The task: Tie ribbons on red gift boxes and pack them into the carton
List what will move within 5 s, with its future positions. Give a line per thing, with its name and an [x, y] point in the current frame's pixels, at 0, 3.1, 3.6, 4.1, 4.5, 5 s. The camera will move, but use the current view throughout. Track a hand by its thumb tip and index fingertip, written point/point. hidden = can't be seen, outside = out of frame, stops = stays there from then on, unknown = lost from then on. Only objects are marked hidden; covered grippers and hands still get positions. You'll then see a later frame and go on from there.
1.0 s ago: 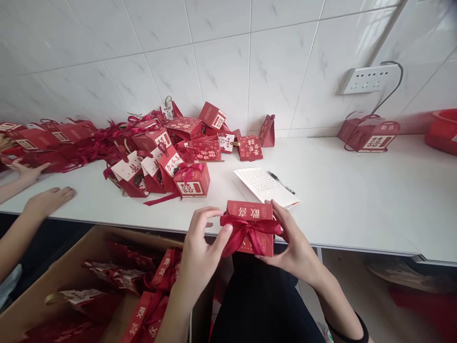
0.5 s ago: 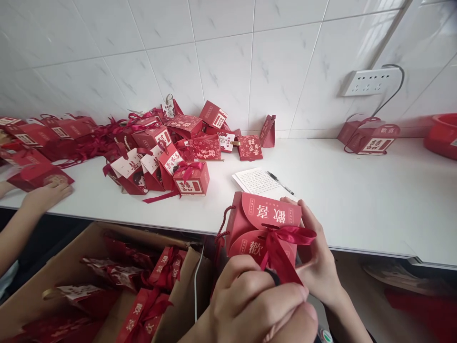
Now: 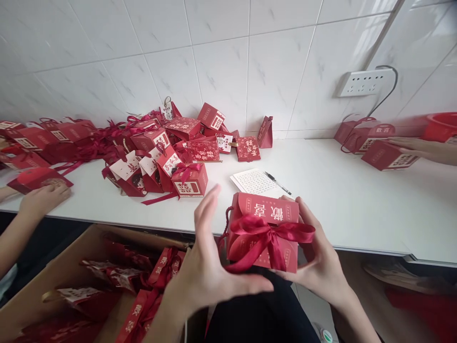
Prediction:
red gift box with ribbon bow: [263, 233] outside hidden hidden hidden hidden
black and clear pen: [278, 183] hidden [277, 186] [304, 166] [307, 166] [296, 169]
white lined notepad: [258, 184] [258, 184] [258, 184] [258, 184] [264, 198] [260, 194]
left hand: [267, 292]/[213, 198] outside unknown

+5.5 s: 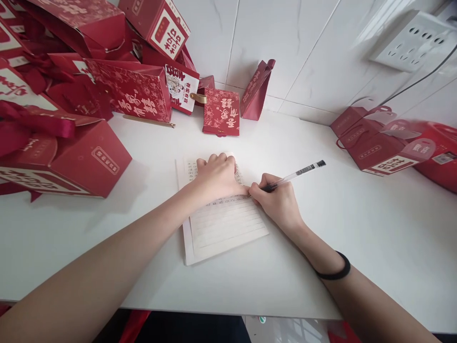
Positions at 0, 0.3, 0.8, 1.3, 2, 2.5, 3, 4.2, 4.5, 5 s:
red gift box with white label: [64, 157] [64, 157] [64, 157] [64, 157] [65, 169] [265, 115] [252, 149] [244, 154] [242, 154] [240, 151]
red satin ribbon: [29, 124] [29, 124] [29, 124] [29, 124] [34, 145] [270, 104] [251, 149] [246, 150] [244, 151] [245, 137]
black and clear pen: [287, 178] [286, 177] [316, 162] [302, 212] hidden hidden hidden hidden hidden hidden
left hand: [245, 189]/[233, 175] [249, 191]/[234, 175] [250, 193]/[234, 176] [197, 154]/[191, 128] [68, 187]/outside [275, 161]/[226, 43] [254, 179]/[238, 113] [218, 175]/[204, 178] [234, 155]/[209, 157] [236, 145]/[220, 161]
right hand: [254, 187]/[267, 197] [256, 188]/[268, 198] [265, 176]/[277, 191] [274, 176]/[263, 167] [271, 177]/[263, 164] [255, 181]/[309, 112] [240, 182]/[295, 123] [248, 182]/[272, 127] [247, 182]/[276, 124] [251, 164]/[271, 135]

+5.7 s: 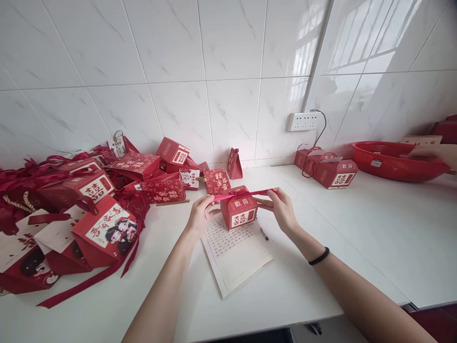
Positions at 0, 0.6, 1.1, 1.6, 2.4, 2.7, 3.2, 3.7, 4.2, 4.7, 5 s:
red gift box with white label: [239, 208] [239, 208] [239, 208] [239, 207] [242, 202] [239, 224] [244, 228] stops
red satin ribbon: [237, 194] [237, 193] [236, 194] [238, 196] [244, 196] [239, 214] [244, 218] [244, 221] stops
white lined notepad: [236, 252] [236, 252] [236, 252] [236, 252] [196, 236] [182, 232] stops
left hand: [214, 195]/[209, 206] [180, 192]/[178, 200] [166, 193]/[172, 195] [216, 198]/[214, 193] [207, 234]/[208, 216] [219, 202]/[223, 197] [237, 217]/[241, 212] [238, 217]/[240, 219] [239, 216]/[241, 220] stops
right hand: [266, 188]/[267, 196] [291, 181]/[294, 184] [300, 172]/[300, 177] [253, 205]/[258, 193] [248, 209]/[248, 192] [255, 219]/[244, 207] [248, 212]/[245, 217] [248, 214]/[247, 220] [246, 214]/[245, 220] [247, 212]/[248, 217] [247, 210]/[247, 215]

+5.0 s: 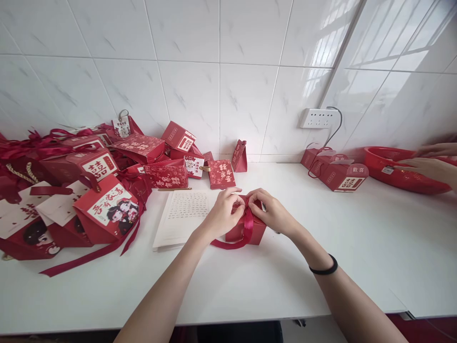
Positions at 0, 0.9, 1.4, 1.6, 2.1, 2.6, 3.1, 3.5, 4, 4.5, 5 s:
red gift box with white label: [246, 223] [246, 222] [248, 224] [248, 224] [245, 228] [246, 233] [246, 232] [246, 232] [244, 232] stops
red satin ribbon: [248, 215] [249, 214] [254, 216] [253, 213] [251, 207] [225, 202] [222, 199] [225, 200] [283, 210] [295, 223] [289, 220]
left hand: [242, 205]/[243, 210] [243, 200]/[244, 205] [246, 205]/[242, 210] [236, 192]/[239, 200] [235, 193]/[235, 193] [203, 182]/[209, 188] [214, 185]/[220, 193] [214, 187]/[221, 196] [208, 187]/[215, 196] [221, 190]/[225, 200] [209, 186]/[215, 195]
right hand: [251, 203]/[251, 209] [250, 201]/[249, 207] [251, 203]/[257, 216] [253, 200]/[252, 212] [255, 200]/[254, 218] [254, 208]/[263, 218] [275, 191]/[265, 193] [283, 189]/[279, 199] [327, 204]/[320, 210] [371, 235]/[360, 233] [397, 234]/[383, 238]

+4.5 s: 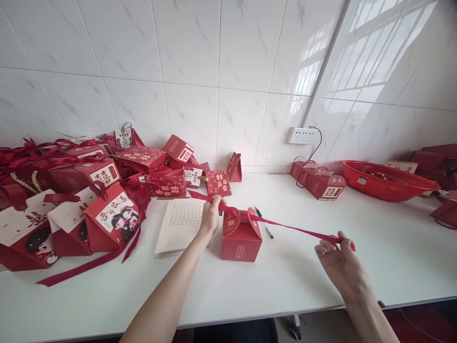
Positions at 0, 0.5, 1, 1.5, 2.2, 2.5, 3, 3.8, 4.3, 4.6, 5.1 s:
red satin ribbon: [286, 226] [281, 223] [196, 207] [196, 217] [290, 211] [287, 169] [250, 150] [267, 151] [257, 147] [250, 150] [250, 150]
left hand: [221, 197]/[224, 207] [209, 194]/[215, 202] [157, 189]/[163, 193] [162, 178]/[168, 186] [233, 157]/[228, 165] [224, 154]/[206, 152] [242, 150]/[232, 162] [248, 163]/[249, 163] [251, 158]/[252, 163] [253, 158]/[250, 163] [247, 153]/[244, 161]
right hand: [346, 234]/[339, 234] [364, 232]/[356, 237] [287, 196]/[285, 202] [278, 191]/[275, 196] [336, 181]/[323, 189] [290, 167]/[284, 179] [251, 143]/[248, 159] [267, 150]/[265, 159] [257, 151]/[261, 160] [248, 153]/[256, 162] [249, 150]/[253, 158]

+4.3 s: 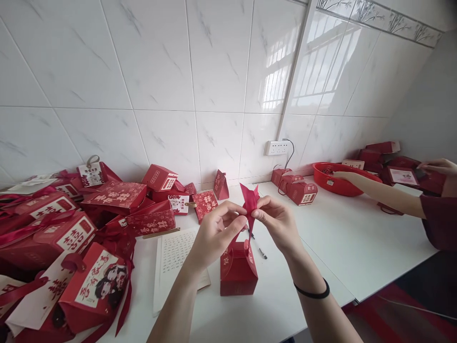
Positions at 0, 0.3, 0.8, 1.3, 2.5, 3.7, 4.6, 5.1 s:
red gift box with white label: [239, 270] [239, 270] [238, 271] [234, 275] [235, 283] [209, 329] [271, 310] [272, 310]
red satin ribbon: [250, 202] [244, 205] [244, 207] [241, 216] [250, 221] [207, 279] [287, 248] [302, 251]
left hand: [246, 216]/[247, 217] [248, 216]/[245, 217] [242, 211]/[239, 217] [239, 207]/[236, 213] [248, 222]/[246, 223] [195, 269]/[195, 271] [286, 245]/[277, 248] [299, 243]/[292, 244]
right hand: [251, 210]/[254, 213] [243, 212]/[250, 214] [244, 212]/[248, 216] [252, 223]/[250, 227] [250, 230]/[246, 224] [219, 253]/[223, 226] [295, 230]/[292, 216] [317, 234]/[318, 229]

